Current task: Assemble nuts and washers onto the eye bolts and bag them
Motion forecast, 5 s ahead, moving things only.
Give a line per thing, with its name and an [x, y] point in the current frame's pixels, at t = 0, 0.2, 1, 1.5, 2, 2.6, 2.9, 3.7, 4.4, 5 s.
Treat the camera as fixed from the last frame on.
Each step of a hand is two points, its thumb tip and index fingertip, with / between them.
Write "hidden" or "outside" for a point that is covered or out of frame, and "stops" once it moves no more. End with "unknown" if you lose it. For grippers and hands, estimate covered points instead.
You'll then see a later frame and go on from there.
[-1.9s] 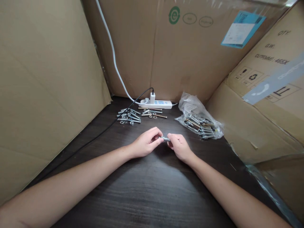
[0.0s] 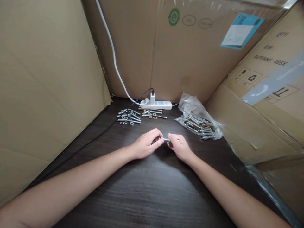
silver bolt with nut and washers: [166, 140] [166, 140] [162, 132] [160, 133] [205, 120] [208, 126] [207, 126] hidden hidden hidden
silver metal sleeve: hidden hidden hidden hidden hidden hidden hidden hidden [135, 123] [148, 131]
left hand: [164, 141]/[162, 143] [163, 141]/[162, 143] [159, 134]/[161, 131] [161, 136]/[159, 134] [159, 138]/[159, 137] [157, 138]/[159, 137] [156, 138]/[159, 137] [130, 122]/[135, 121] [119, 124]/[123, 123] [138, 132]/[139, 132]
right hand: [167, 134]/[173, 146] [168, 134]/[173, 146] [168, 132]/[170, 140] [164, 138]/[161, 137] [203, 121]/[202, 119] [210, 127]/[208, 127] [210, 128]/[208, 126] [171, 127]/[170, 129] [140, 126]/[140, 125] [153, 136]/[150, 134]

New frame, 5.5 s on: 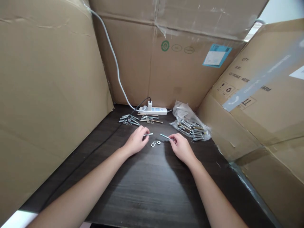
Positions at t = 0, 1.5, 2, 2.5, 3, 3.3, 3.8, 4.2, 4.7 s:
silver threaded bolt: [148, 134] [153, 141] [154, 136] [146, 130] [149, 131] [151, 139] [153, 142] [153, 141] [149, 135]
silver metal sleeve: [165, 136] [158, 141] [158, 138] [145, 130] [148, 132] [150, 140] [152, 142] hidden hidden
left hand: [148, 137]/[149, 136] [156, 143]/[157, 141] [153, 138]/[153, 138] [147, 132]/[148, 134] [149, 135]/[150, 134] [153, 141]/[153, 140] [155, 145]/[157, 142] [154, 143]/[157, 141] [151, 136]/[150, 138]
right hand: [171, 141]/[168, 140] [161, 145]/[157, 141] [164, 142]/[160, 140] [159, 145]/[156, 143] [154, 147]/[152, 147] [158, 142]/[157, 145] [160, 142]/[158, 143] [159, 145]/[155, 143] [156, 145]/[155, 142]

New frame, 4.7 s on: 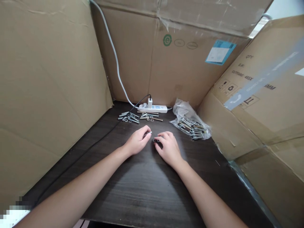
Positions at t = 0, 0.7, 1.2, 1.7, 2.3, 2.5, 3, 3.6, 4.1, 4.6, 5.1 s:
silver threaded bolt: [149, 133] [150, 137] [152, 140] [153, 137] [151, 137] [151, 138] [153, 139] [152, 139] [154, 143] [154, 142] [155, 141]
silver metal sleeve: hidden [149, 137] [151, 140] [151, 138] [150, 138] [150, 138] [151, 140] [151, 139] [152, 143] [153, 142] [153, 141]
left hand: [151, 134]/[150, 136] [153, 138]/[152, 139] [155, 142]/[154, 142] [154, 139]/[154, 139] [154, 139]/[155, 139] [154, 140]/[154, 141] [155, 142]/[155, 141] [155, 142]/[153, 141] [157, 146]/[156, 144] [156, 145]/[160, 142] [156, 144]/[158, 142]
right hand: [156, 143]/[154, 140] [158, 140]/[158, 142] [160, 140]/[158, 141] [160, 142]/[156, 139] [160, 143]/[159, 141] [162, 141]/[160, 139] [159, 142]/[155, 138] [158, 142]/[155, 139] [157, 144]/[159, 149] [158, 143]/[160, 149] [162, 140]/[162, 146]

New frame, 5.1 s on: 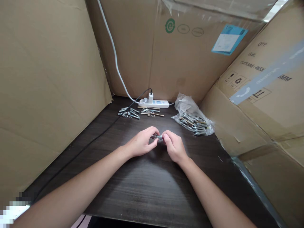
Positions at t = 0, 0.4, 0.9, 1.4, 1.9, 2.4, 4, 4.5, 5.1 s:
right hand: [164, 136]/[163, 142] [163, 136]/[164, 145] [163, 139]/[162, 138] [163, 136]/[162, 141] [163, 137]/[162, 135] [162, 138]/[161, 139] [176, 149]/[170, 143] unknown

